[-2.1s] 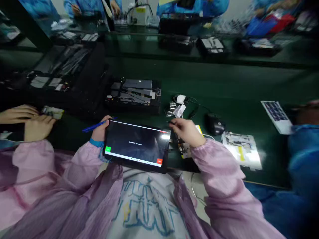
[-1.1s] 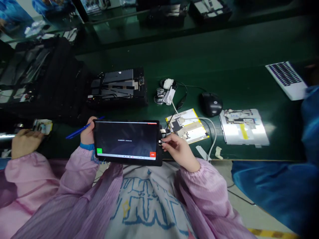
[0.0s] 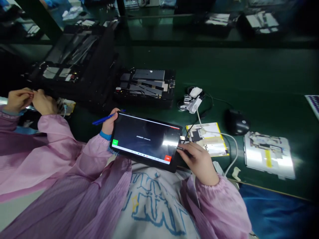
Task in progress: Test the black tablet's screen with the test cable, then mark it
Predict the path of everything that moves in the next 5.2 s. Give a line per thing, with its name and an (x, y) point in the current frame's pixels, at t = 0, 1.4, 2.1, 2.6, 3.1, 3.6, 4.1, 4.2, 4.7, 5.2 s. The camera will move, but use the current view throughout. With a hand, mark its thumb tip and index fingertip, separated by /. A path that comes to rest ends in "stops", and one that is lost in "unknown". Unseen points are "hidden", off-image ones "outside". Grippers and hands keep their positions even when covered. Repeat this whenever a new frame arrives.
thin black test cable: (191, 125) hidden hidden (189, 119) stops
right hand: (179, 150)/(176, 147) (118, 165)/(114, 149) (139, 166)/(141, 154) (151, 165)/(159, 155) (159, 161)/(171, 153) (163, 143)/(174, 129) (157, 159)/(169, 143) (157, 157)/(169, 141) (158, 158)/(167, 141) (147, 158)/(167, 140)

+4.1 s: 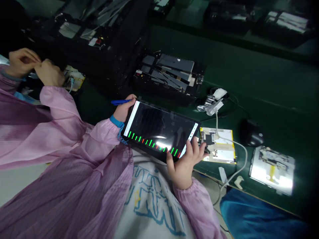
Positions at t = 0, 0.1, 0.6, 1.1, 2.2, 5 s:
right hand: (168, 153)/(186, 140) (168, 152)/(186, 138) (168, 153)/(184, 137) (157, 151)/(185, 136) (171, 153)/(201, 143) (183, 149)/(199, 136)

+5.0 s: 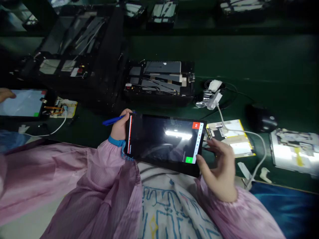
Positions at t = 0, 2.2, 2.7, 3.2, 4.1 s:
black tablet screen assembly: (165, 143) (177, 134) (178, 132) (175, 136) (164, 137)
blue pen: (116, 119) (126, 112) (124, 113) (124, 112) (117, 116)
left hand: (130, 112)/(130, 116) (133, 107)/(135, 110) (132, 107)/(131, 111) (132, 107)/(133, 111) (130, 106)/(129, 114)
right hand: (196, 156)/(210, 139) (183, 174)/(210, 146) (188, 167)/(221, 145) (177, 167)/(197, 140) (231, 143)/(240, 129)

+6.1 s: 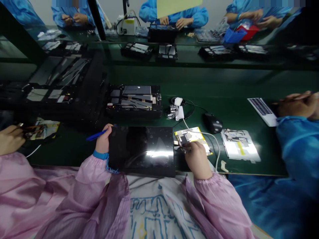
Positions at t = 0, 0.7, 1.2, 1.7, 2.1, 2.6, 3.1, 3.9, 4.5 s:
black tablet screen assembly: hidden hidden (142, 150) (141, 157) (145, 154) stops
blue pen: hidden hidden (98, 136) (78, 170) (99, 172) (116, 168) (146, 163) (128, 159) (107, 163)
right hand: (188, 148)/(184, 147) (183, 143)/(183, 146) (179, 143)/(180, 146) (180, 152)/(182, 154) (183, 163)/(173, 155) (153, 160)/(150, 146) (172, 114)/(170, 116) (161, 153)/(159, 152) (166, 159)/(167, 151)

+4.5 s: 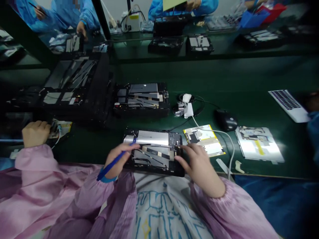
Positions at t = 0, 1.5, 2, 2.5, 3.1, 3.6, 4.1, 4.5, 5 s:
black tablet screen assembly: (154, 152) (130, 68) stops
black tablet screen assembly: (142, 97) (140, 99) (139, 100) (154, 156) (149, 157) (150, 154) (147, 152) (147, 150) (151, 135)
blue pen: (116, 161) (120, 142) (118, 145) (104, 152) (118, 154) (114, 150) (109, 148) (107, 151) (106, 149)
left hand: (131, 152)/(136, 149) (130, 142)/(132, 136) (125, 138)/(127, 136) (114, 143)/(113, 145) (124, 147)/(121, 148) (125, 144)/(119, 144) (123, 142)/(118, 142) (123, 140)/(115, 143) unknown
right hand: (174, 157)/(175, 150) (154, 84)/(159, 87) (154, 86)/(156, 83) (176, 136)/(175, 130) (162, 156)/(162, 149) (166, 155)/(168, 156) (170, 154)/(170, 157) (168, 155)/(168, 155) (194, 143)/(175, 140)

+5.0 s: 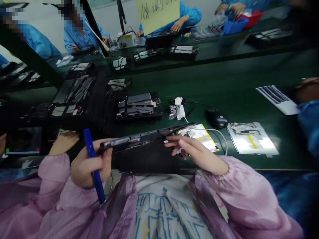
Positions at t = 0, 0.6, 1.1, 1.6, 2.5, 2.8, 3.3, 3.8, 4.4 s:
black tablet screen assembly: (146, 138) (156, 156) (147, 155) (164, 152) stops
blue pen: (105, 153) (104, 151) (116, 146) (186, 147) (183, 140) stops
right hand: (178, 140)/(165, 140) (183, 146)/(182, 130) (194, 140)/(190, 137) (202, 140)/(198, 140) (189, 152)/(189, 142) (190, 151)/(189, 141) (189, 152)/(189, 141) (190, 152)/(189, 141) (189, 151)/(185, 139)

